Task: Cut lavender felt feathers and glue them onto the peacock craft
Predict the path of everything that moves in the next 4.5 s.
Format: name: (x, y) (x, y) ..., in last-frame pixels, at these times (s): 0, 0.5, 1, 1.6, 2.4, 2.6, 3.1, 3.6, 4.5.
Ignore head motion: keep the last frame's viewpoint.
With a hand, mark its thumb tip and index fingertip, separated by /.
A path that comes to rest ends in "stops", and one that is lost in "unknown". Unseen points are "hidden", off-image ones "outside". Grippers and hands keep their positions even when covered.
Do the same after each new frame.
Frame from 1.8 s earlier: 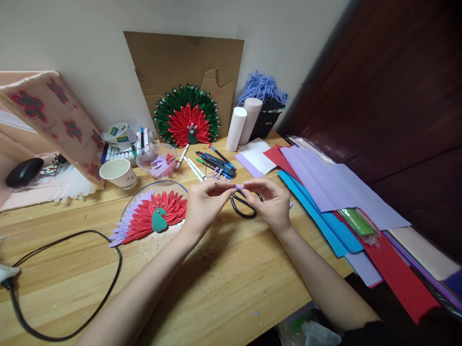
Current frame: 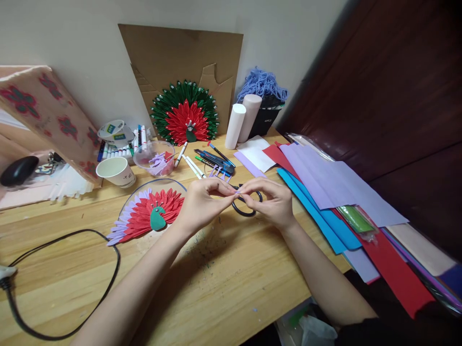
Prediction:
left hand: (241, 195)/(235, 198) (241, 196)/(237, 182) (237, 199)/(236, 193) (237, 196)/(232, 192) (235, 197)/(232, 188) (232, 197)/(231, 186) (239, 193)/(230, 184) (240, 196)/(237, 194) (238, 190)/(235, 193)
right hand: (243, 196)/(241, 195) (243, 196)/(247, 194) (242, 196)/(244, 190) (245, 193)/(258, 191) (241, 194)/(239, 193) stops

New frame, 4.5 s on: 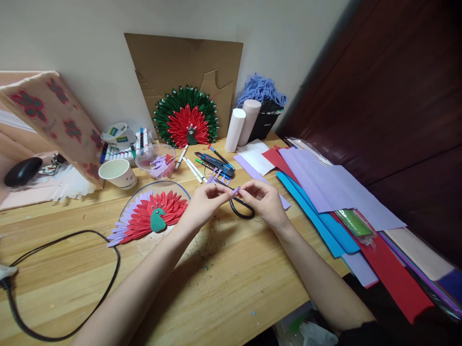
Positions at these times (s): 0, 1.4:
left hand: (237, 193)/(234, 195) (244, 203)/(240, 203)

